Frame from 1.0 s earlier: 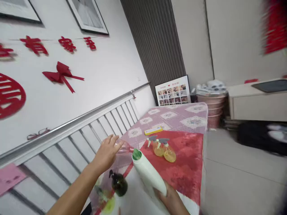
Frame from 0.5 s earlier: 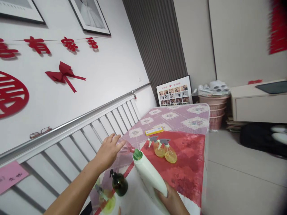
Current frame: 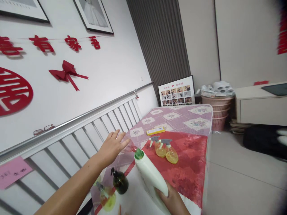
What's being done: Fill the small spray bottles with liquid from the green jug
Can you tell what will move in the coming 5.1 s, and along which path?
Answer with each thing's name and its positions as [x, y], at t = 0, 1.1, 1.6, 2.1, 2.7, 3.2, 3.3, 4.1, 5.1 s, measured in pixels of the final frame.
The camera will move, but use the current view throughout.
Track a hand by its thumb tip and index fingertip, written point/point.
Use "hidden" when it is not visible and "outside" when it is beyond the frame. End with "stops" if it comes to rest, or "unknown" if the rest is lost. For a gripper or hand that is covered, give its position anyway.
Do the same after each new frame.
pale green detergent jug: [152, 176] [150, 178] [147, 172] stops
clear pink bottle: [126, 146] [115, 157] [106, 206] outside outside outside outside outside outside
gray spray head with pink trigger: hidden outside outside outside [112, 208] [121, 162] [120, 165] [122, 194] [125, 191]
left hand: [116, 145]/[129, 139] [115, 166]/[109, 149] unknown
right hand: [158, 188]/[156, 182] [156, 187]/[156, 181] [163, 203]/[166, 193] [125, 214]/outside [119, 207]/[114, 208] [119, 178]/[120, 169] [118, 181]/[119, 172] [118, 210]/[118, 202] [116, 205]/[123, 197]

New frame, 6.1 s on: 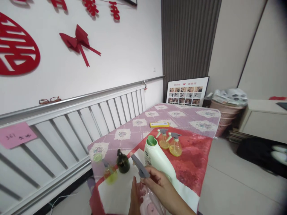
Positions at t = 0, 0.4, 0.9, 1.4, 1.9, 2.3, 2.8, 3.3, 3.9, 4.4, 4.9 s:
clear pink bottle: [146, 199] [148, 201] [146, 191] [144, 196] [142, 195] [144, 197] [143, 199] [138, 195] [135, 203] [142, 204] [137, 206]
gray spray head with pink trigger: [141, 168] [138, 165] [134, 164] [132, 165] [129, 164] [131, 162] [130, 161] [126, 161] [126, 171] [134, 184] [136, 185]
right hand: [142, 178]/[140, 177] [141, 174]/[137, 176] [134, 174]/[132, 173] [128, 178]/[133, 172] [131, 170]/[132, 170] [132, 171]/[132, 173] [133, 169]/[129, 167] [123, 174]/[124, 172] [120, 184]/[120, 175] [132, 198]/[135, 190] [129, 196]/[137, 190]

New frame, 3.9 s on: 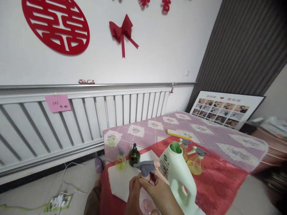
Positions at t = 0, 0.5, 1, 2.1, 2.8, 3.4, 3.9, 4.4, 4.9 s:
clear pink bottle: [148, 202] [154, 206] [149, 205] [153, 212] [144, 201] [142, 202] [143, 196] [146, 197] [144, 200]
gray spray head with pink trigger: [148, 168] [156, 185] [155, 186] [160, 171] [148, 180] [146, 187] stops
left hand: [155, 211]/[141, 174] [155, 198]/[149, 180] outside/[144, 185] outside/[147, 182] [145, 208]/[137, 180] [140, 210]/[139, 183] [148, 192]/[144, 187] [144, 193]/[149, 185] [145, 192]/[148, 186]
right hand: [141, 179]/[141, 170] [154, 198]/[156, 191] [147, 193]/[155, 192] [159, 186]/[151, 172] [140, 188]/[147, 182] [140, 187]/[148, 186] [142, 188]/[146, 186] [142, 191]/[146, 185] [140, 201]/[147, 185]

